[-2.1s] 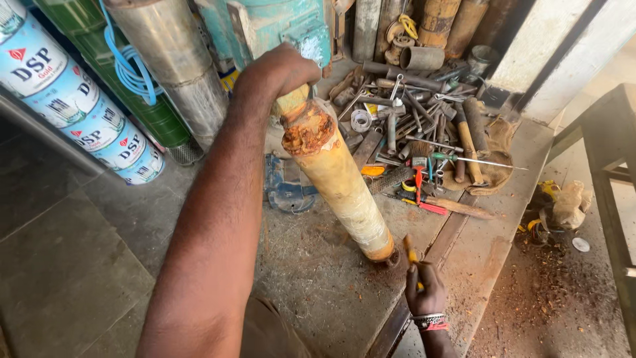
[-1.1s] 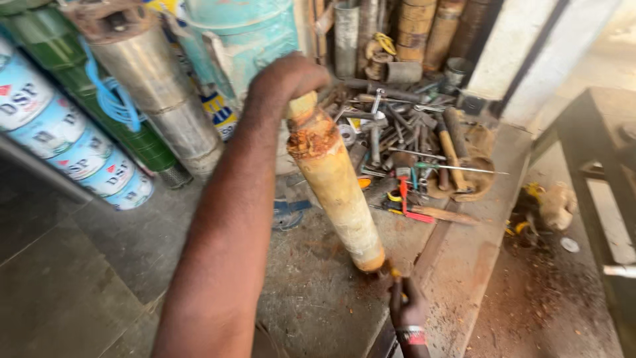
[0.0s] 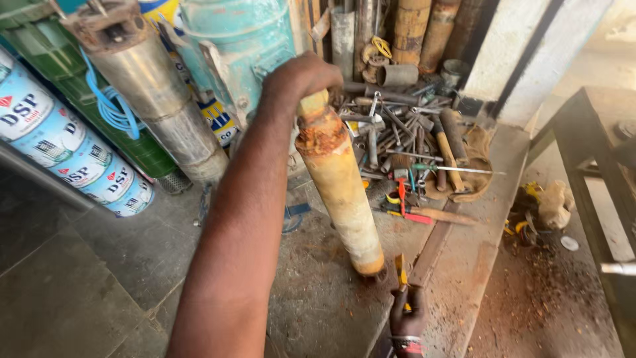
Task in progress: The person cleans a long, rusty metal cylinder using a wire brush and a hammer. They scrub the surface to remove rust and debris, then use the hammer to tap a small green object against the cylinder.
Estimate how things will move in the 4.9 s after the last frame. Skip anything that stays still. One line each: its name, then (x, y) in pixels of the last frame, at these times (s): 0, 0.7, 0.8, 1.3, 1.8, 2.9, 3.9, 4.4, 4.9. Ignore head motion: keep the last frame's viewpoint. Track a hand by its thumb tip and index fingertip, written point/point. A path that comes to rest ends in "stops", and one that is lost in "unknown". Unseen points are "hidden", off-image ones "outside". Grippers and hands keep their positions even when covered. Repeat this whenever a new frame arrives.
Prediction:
long rusty metal cylinder: (344, 198) (345, 202) (344, 202) (344, 202) (347, 201) (348, 199) (349, 202) (344, 204) (327, 211)
yellow flat chisel: (403, 282) (401, 289) (408, 285) (403, 284) (404, 286) (409, 281) (408, 291) (394, 297) (392, 313)
left hand: (335, 86)/(314, 73) (339, 87)/(319, 79) (336, 89)/(316, 79) (337, 87)/(318, 75) (337, 82)/(319, 74) (353, 79)/(337, 75) (353, 85)/(340, 79) (347, 93)/(338, 96) (301, 112)/(304, 100)
right hand: (404, 283)/(401, 282) (401, 285)/(399, 290) (411, 284)/(408, 287) (402, 278)/(399, 286) (403, 281)/(400, 283) (409, 281)/(407, 287) (406, 286)/(407, 289) (393, 289)/(393, 300) (386, 305)/(391, 312)

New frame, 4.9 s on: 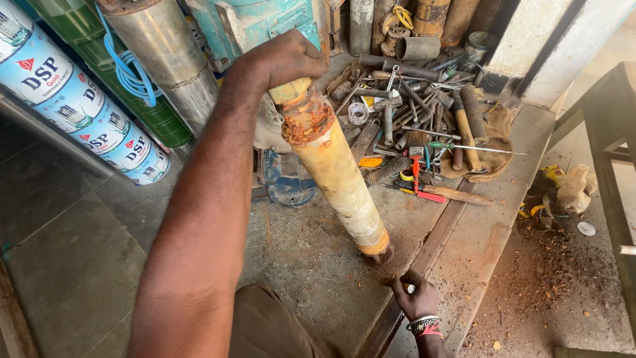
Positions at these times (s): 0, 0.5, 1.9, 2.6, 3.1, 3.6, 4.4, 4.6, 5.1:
yellow flat chisel: (399, 285) (399, 285) (418, 255) (400, 248) (396, 249) (398, 248) (404, 245) (410, 251) (418, 254)
left hand: (316, 79)/(319, 66) (332, 77)/(334, 59) (304, 73)/(301, 71) (313, 66)/(308, 62) (327, 66)/(317, 63) (321, 69)/(312, 66) (334, 62)/(318, 57) (325, 64)/(315, 60) (330, 65)/(318, 61)
right hand: (394, 277)/(398, 284) (397, 280)/(412, 270) (418, 255)/(425, 253) (406, 256)/(412, 249) (402, 254)/(406, 251) (405, 255)/(411, 253) (412, 251)/(415, 249) (418, 257)/(425, 253) (425, 254)/(423, 253)

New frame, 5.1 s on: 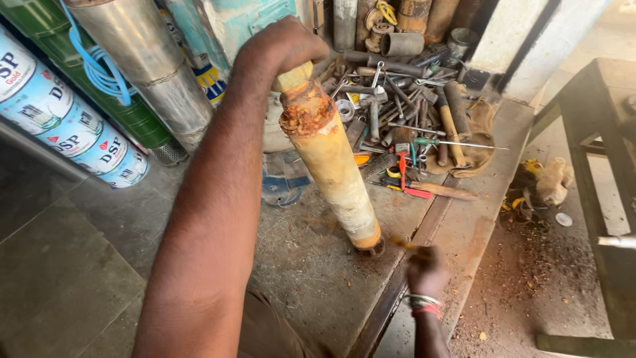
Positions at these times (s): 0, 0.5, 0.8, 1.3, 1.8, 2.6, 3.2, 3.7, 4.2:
long rusty metal cylinder: (336, 176) (345, 178) (345, 179) (344, 181) (347, 179) (418, 196) (392, 188) (403, 195) (408, 205)
yellow flat chisel: (410, 248) (416, 249) (409, 253) (407, 246) (406, 240) (403, 290) (413, 290) (412, 284) (406, 286)
left hand: (316, 56)/(303, 52) (329, 56)/(314, 56) (334, 59)/(324, 59) (343, 57)/(323, 65) (352, 52)/(329, 58) (502, 56)/(459, 49) (465, 12)/(416, 31) (476, 14)/(425, 25) (456, 120)/(444, 91)
right hand: (418, 247)/(416, 247) (419, 244)/(421, 247) (413, 253)/(413, 253) (413, 243)/(415, 247) (409, 239)/(412, 238) (405, 286)/(416, 283) (408, 287)/(415, 284) (406, 280)/(428, 272) (403, 283)/(417, 267)

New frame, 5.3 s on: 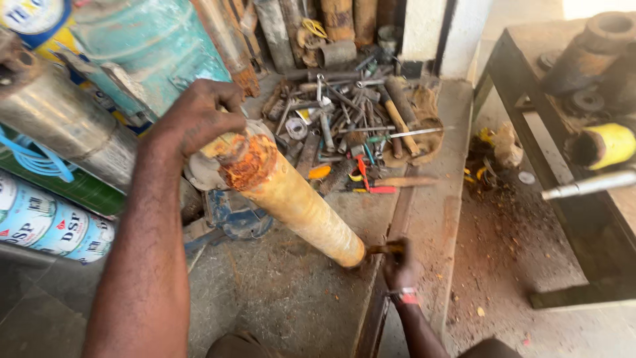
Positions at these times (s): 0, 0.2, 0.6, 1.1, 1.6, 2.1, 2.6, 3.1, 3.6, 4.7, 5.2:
long rusty metal cylinder: (296, 208) (294, 199) (299, 204) (301, 206) (307, 209) (311, 210) (317, 207) (317, 209) (321, 217) (229, 307) (238, 296)
yellow flat chisel: (386, 249) (380, 245) (395, 244) (398, 245) (400, 250) (399, 249) (400, 247) (404, 248) (401, 258) (381, 286) (365, 257)
left hand: (238, 130)/(232, 123) (240, 126)/(236, 119) (236, 125)/(225, 120) (248, 118)/(237, 113) (257, 116)/(244, 111) (260, 116)/(251, 110) (269, 116)/(263, 109) (271, 115)/(263, 105) (276, 118)/(263, 111) (107, 355)/(124, 328) (153, 339)/(170, 315)
right hand: (388, 246)/(395, 239) (382, 246)/(389, 240) (392, 241)/(401, 237) (395, 239)/(404, 235) (400, 242)/(408, 240) (400, 240)/(409, 238) (401, 240)/(408, 239) (405, 242)/(414, 239) (403, 253)/(418, 246) (371, 288)/(371, 290) (355, 257)/(357, 241)

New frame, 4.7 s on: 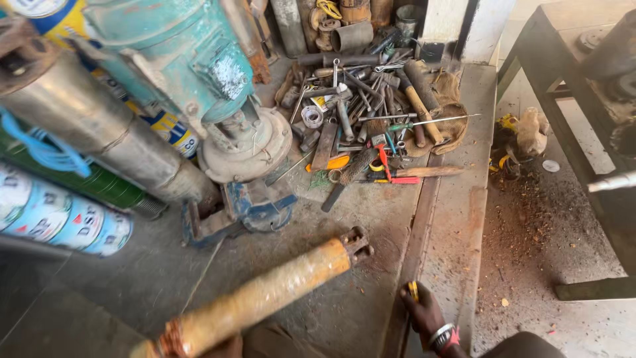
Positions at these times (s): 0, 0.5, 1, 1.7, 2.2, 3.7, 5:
long rusty metal cylinder: (260, 296) (266, 288) (269, 289) (283, 294) (289, 294) stops
yellow flat chisel: (413, 290) (400, 259) (384, 247) (400, 276) (401, 271) (391, 260) (411, 247)
left hand: (143, 333)/(158, 307) (181, 318)/(197, 296) (187, 320)/(198, 300) (197, 313)/(215, 301) (233, 292)/(205, 297) (355, 306)/(348, 258) (355, 303)/(347, 257)
right hand: (402, 292)/(402, 293) (389, 258)/(392, 242) (374, 252)/(375, 238) (385, 280)/(386, 262) (388, 275)/(395, 260) (391, 257)/(399, 245) (407, 245)/(419, 226)

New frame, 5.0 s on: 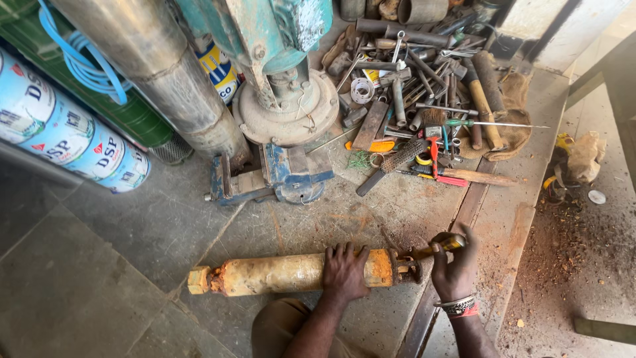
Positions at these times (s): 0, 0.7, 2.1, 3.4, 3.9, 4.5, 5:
long rusty metal cylinder: (298, 273) (291, 280) hidden (299, 305) stops
yellow flat chisel: (441, 246) (432, 267) hidden outside outside outside outside
long green-handled screwdriver: (488, 123) (488, 123) (497, 105) (421, 350) outside outside (428, 332)
left hand: (369, 295)/(364, 246) (364, 300)/(359, 251) (465, 120)/(463, 106) outside outside outside outside
right hand: (435, 243)/(454, 226) (384, 247)/(400, 225) unknown

